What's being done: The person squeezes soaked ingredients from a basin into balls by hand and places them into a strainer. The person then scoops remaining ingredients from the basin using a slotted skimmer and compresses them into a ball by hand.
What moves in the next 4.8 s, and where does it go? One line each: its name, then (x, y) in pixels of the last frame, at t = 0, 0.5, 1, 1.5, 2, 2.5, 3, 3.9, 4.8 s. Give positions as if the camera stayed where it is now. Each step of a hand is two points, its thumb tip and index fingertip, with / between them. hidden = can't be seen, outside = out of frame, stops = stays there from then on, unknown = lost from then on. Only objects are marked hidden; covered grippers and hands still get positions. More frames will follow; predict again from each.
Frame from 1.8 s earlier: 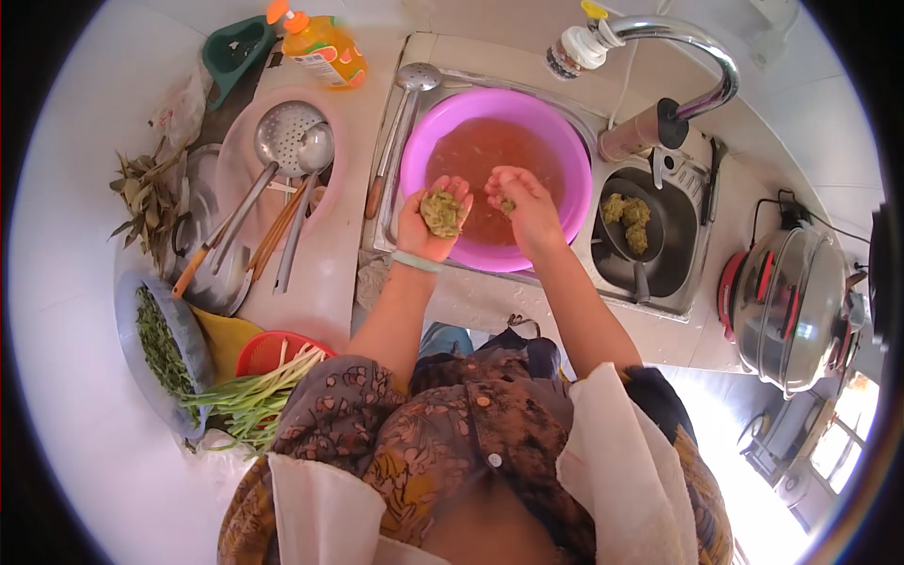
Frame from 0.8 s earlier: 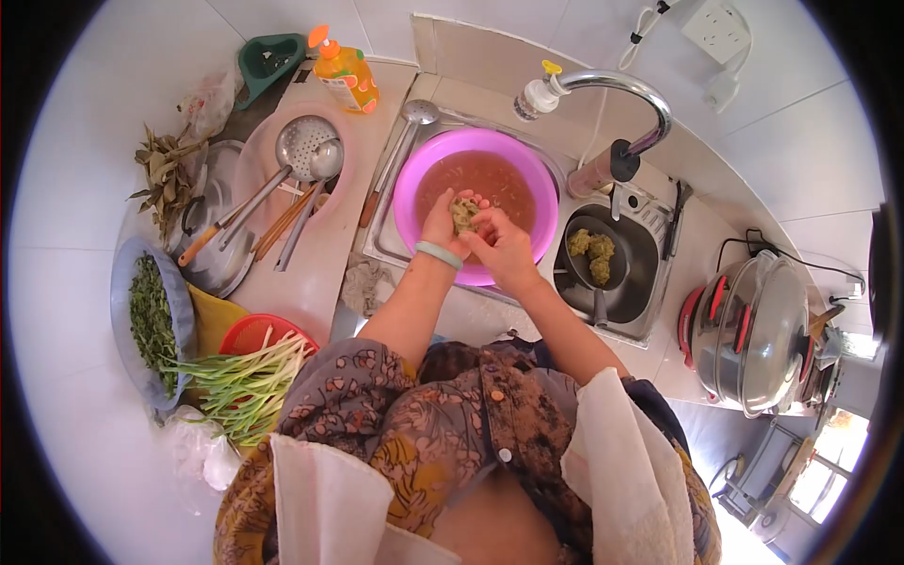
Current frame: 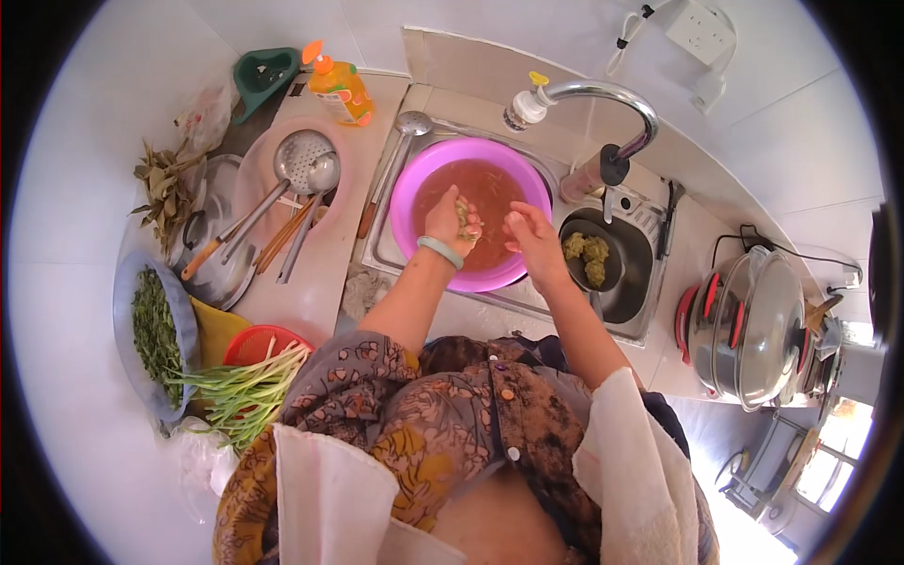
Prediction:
clump of soaked green vegetables: (463, 218) hidden hidden hidden (475, 249) (463, 221) (457, 235) hidden (430, 224)
left hand: (455, 187)/(462, 200) (477, 193)/(494, 202) (479, 192)/(497, 198) (478, 204)/(489, 206) (461, 220)/(482, 229) (449, 204)/(473, 198) (451, 212)/(467, 214) (462, 207)/(472, 216) (427, 203)/(430, 212)
right hand: (514, 211)/(510, 205) (486, 189)/(470, 205) (489, 192)/(479, 210) (486, 202)/(476, 217) (484, 215)/(468, 233) (477, 208)/(482, 201) (461, 216)/(483, 206) (467, 203)/(453, 220) (460, 218)/(466, 221)

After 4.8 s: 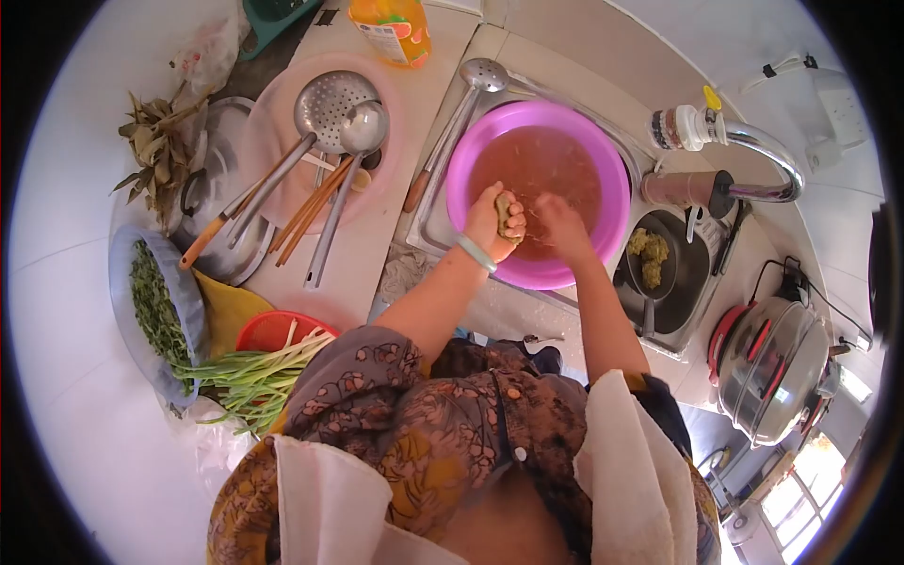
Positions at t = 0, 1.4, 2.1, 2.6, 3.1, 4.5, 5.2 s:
clump of soaked green vegetables: (503, 213) (494, 216) (502, 256) (484, 250) (487, 247) hidden (462, 259)
small slotted ladle with brown wooden handle: (451, 130) (561, 189) (573, 210) (617, 247) (625, 247) (551, 255) (537, 259)
left hand: (501, 185)/(506, 199) (484, 176)/(501, 183) (492, 218)/(518, 220) (471, 214)/(486, 226) (477, 216)/(487, 229) unknown
right hand: (537, 208)/(539, 207) (551, 218)/(544, 221) (548, 266)/(553, 264) (611, 278)/(620, 254) (620, 305)/(627, 281) (568, 286)/(559, 274) (564, 296)/(550, 276)

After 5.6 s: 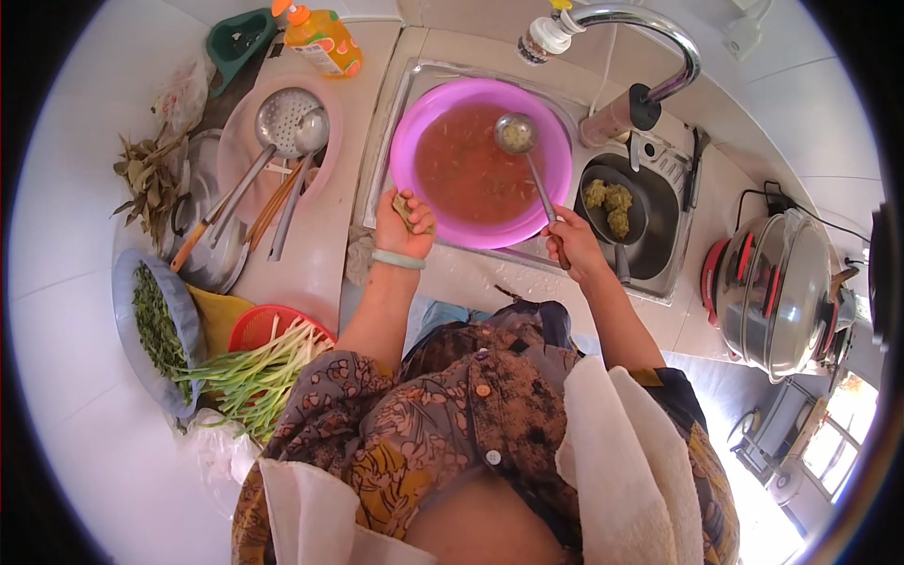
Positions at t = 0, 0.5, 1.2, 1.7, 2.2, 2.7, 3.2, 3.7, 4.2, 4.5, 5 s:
clump of soaked green vegetables: (405, 212) (402, 215) (403, 216) (413, 213) (412, 215) (418, 207) (436, 207) (433, 213) (449, 194) (457, 178) (462, 170)
small slotted ladle with brown wooden handle: (540, 188) (507, 186) (504, 202) (519, 234) (537, 202) (538, 185) (537, 200) (525, 214) (531, 206) (510, 217) (523, 204)
left hand: (396, 186)/(405, 195) (394, 189)/(402, 198) (396, 191)/(403, 199) (406, 187)/(414, 196) (404, 188)/(413, 198) (410, 180)/(420, 189) (424, 178)/(442, 176) (421, 186)/(439, 180) (434, 166)/(456, 159) (442, 153)/(463, 143) (450, 146)/(464, 139)
right hand: (552, 226)/(548, 207) (513, 218)/(512, 201) (522, 239)/(514, 220) (543, 262)/(530, 253) (556, 222)/(550, 221) (552, 207)/(543, 199) (556, 231)/(549, 217) (549, 251)/(542, 233) (553, 278)/(550, 244) (537, 286)/(538, 251) (551, 277)/(552, 244)

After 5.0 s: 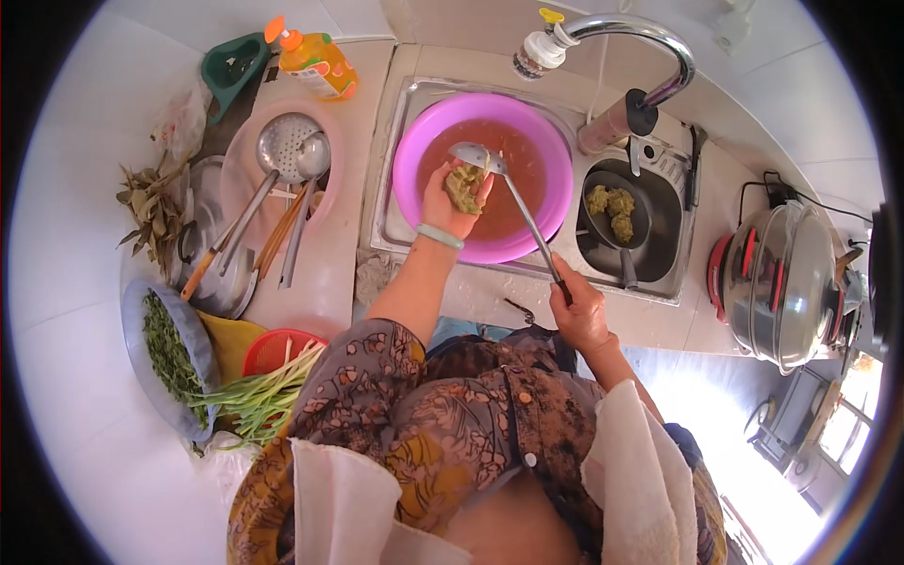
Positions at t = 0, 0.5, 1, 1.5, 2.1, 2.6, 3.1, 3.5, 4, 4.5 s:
clump of soaked green vegetables: (465, 188) (470, 202) (472, 210) (457, 208) (454, 222) (431, 218) (434, 211) (434, 205) (432, 221) (442, 220)
small slotted ladle with brown wooden handle: (527, 219) (543, 218) (540, 225) (542, 230) (544, 230) (534, 218) (557, 206) (559, 209) (536, 234) (552, 217)
left hand: (451, 165)/(465, 157) (457, 165)/(476, 172) (466, 171)/(475, 176) (464, 168)/(463, 171) (452, 187)/(456, 196) (415, 184)/(429, 199) (421, 176)/(430, 192) (421, 171)/(432, 187) (419, 186)/(430, 202) (430, 184)/(441, 201)
right hand: (558, 290)/(558, 257) (574, 282)/(571, 255) (573, 289)/(570, 265) (580, 287)/(577, 267) (572, 274)/(565, 264) (542, 242)/(537, 239) (564, 259)/(570, 241) (579, 259)/(568, 252) (551, 249)/(545, 252) (572, 279)/(572, 256)

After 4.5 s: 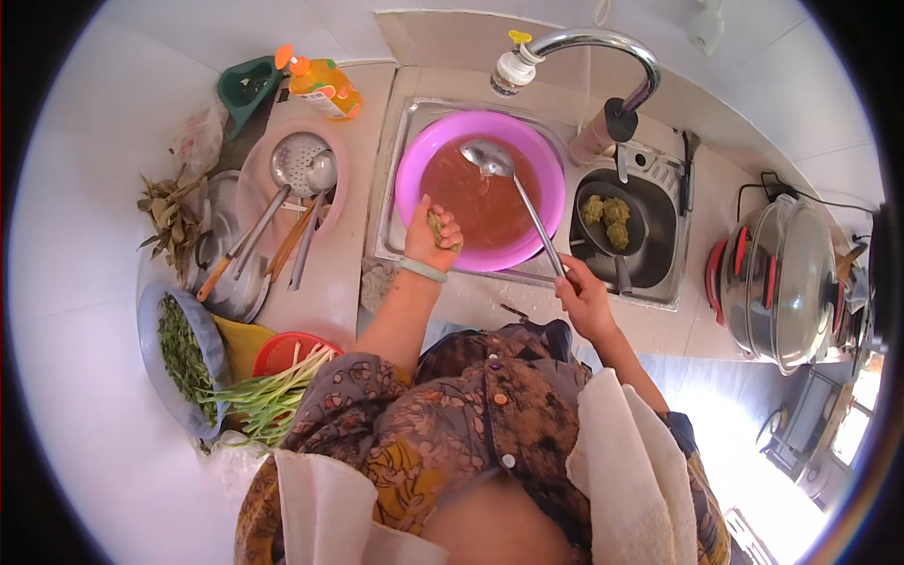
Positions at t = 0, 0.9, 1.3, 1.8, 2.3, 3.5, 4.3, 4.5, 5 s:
clump of soaked green vegetables: (436, 229) (442, 249) (430, 255) (420, 256) (394, 258) hidden hidden hidden (387, 258)
small slotted ladle with brown wooden handle: (537, 223) (552, 211) (547, 213) (519, 215) (473, 170) (297, 227) stops
large perforated steel skimmer: (280, 198) (280, 198) (280, 198) (280, 198) (280, 198) (280, 198) (273, 203) (266, 196) (324, 207)
left hand: (426, 196)/(435, 211) (432, 219)/(439, 236) (419, 222)/(426, 238) (411, 221)/(416, 239) (387, 229)/(392, 245) (382, 242)/(388, 248) (356, 248)/(368, 234) (372, 242)/(387, 231) (381, 232)/(388, 238)
right hand: (558, 281)/(558, 260) (576, 279)/(577, 262) (562, 279)/(562, 262) (533, 265)/(537, 251) (479, 217)/(479, 211) (297, 243)/(311, 245) (248, 220)/(251, 220) (246, 218)/(247, 213) (346, 230)/(347, 218)

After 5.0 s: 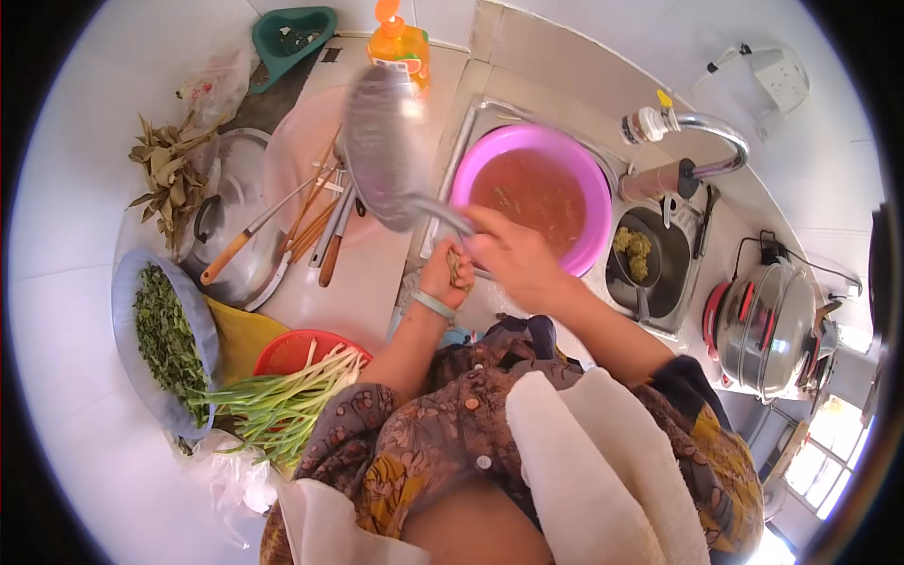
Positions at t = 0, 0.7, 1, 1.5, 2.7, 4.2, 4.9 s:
clump of soaked green vegetables: (453, 266) (496, 266) (501, 278) (493, 283) (495, 274) (477, 279) (489, 271)
large perforated steel skimmer: (417, 202) (606, 229) (585, 228) (553, 218) (592, 223) (539, 230) (554, 240)
left hand: (450, 236)/(458, 244) (495, 235)/(500, 251) (500, 247)/(505, 263) (491, 255)/(497, 269) (494, 247)/(500, 261) (473, 251)/(481, 265) (487, 241)/(494, 255)
right hand: (474, 242)/(467, 226) (606, 261)/(611, 244) (582, 250)/(584, 243) (556, 231)/(552, 230) (608, 241)/(600, 240) (565, 235)/(569, 244) (578, 257)/(578, 267)

